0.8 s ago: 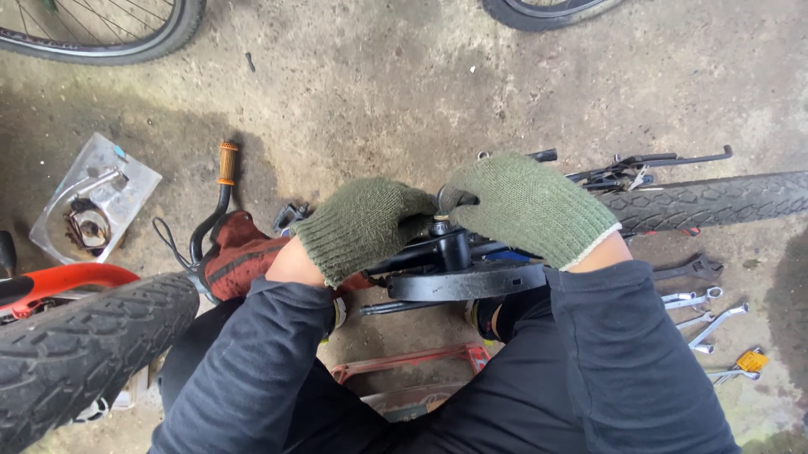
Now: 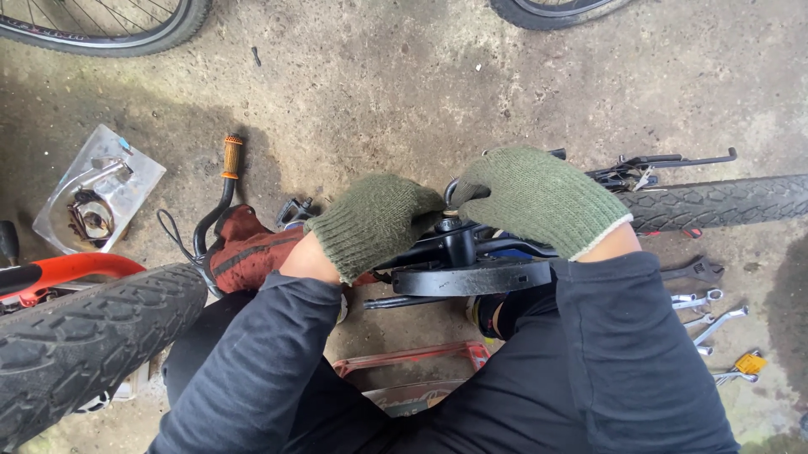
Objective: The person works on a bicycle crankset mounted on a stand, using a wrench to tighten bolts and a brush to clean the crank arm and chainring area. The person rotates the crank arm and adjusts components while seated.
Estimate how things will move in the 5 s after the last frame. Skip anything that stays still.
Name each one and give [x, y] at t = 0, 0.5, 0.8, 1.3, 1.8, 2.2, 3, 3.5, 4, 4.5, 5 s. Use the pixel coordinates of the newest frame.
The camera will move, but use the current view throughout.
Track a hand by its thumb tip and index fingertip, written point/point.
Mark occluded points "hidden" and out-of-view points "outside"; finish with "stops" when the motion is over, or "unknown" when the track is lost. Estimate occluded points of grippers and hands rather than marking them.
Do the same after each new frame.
black metal crank arm: [550, 155] [550, 155] [550, 155] [550, 155] [550, 155] [505, 171] [447, 171] [428, 175] [437, 170] [423, 168] [422, 164]
white and green toothbrush: hidden hidden hidden hidden hidden hidden hidden [424, 98] [496, 140] [491, 201] [508, 160]
left hand: [433, 214]/[435, 212] [431, 211]/[428, 208] [428, 211]/[424, 208] [430, 219]/[425, 204] [421, 214]/[423, 212] [423, 211]/[429, 210] [419, 196]/[416, 201] [424, 97]/[435, 85] [458, 195]/[459, 157] [448, 186]/[452, 161] [442, 186]/[453, 186]
right hand: [466, 209]/[461, 198] [462, 211]/[456, 203] [458, 214]/[452, 209] [458, 214]/[453, 214] [475, 178]/[469, 175] [498, 205]/[510, 203] [506, 189]/[476, 140] [456, 134]/[450, 115] [520, 146]/[516, 137] [503, 211]/[497, 187] [520, 177]/[511, 126]

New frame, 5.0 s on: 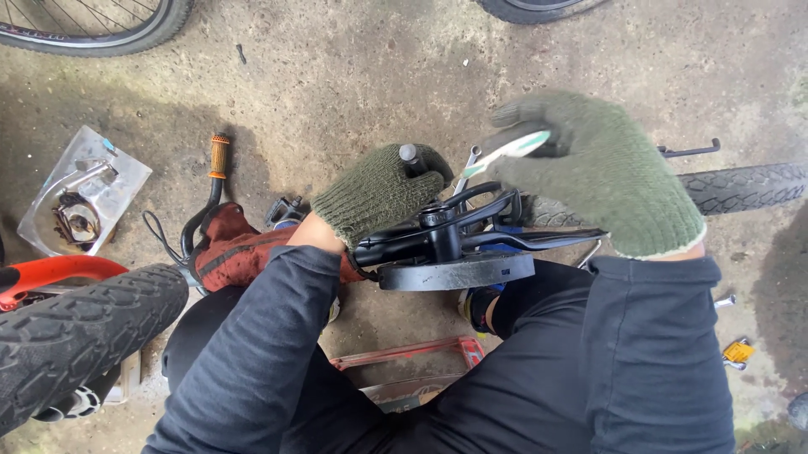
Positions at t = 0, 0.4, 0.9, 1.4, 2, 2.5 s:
white and green toothbrush: [497, 155] [480, 141] [479, 150] [485, 147] [463, 153] [476, 150]
left hand: [433, 183]/[444, 183] [455, 142]/[456, 134] [450, 116]/[451, 92] [446, 127]/[446, 94] [438, 113]/[441, 81] [456, 127]/[437, 79]
right hand: [510, 172]/[500, 121] [485, 125]/[478, 101] [498, 90]/[483, 94] [489, 90]/[472, 93] [469, 95]/[461, 101] [471, 99]/[454, 100]

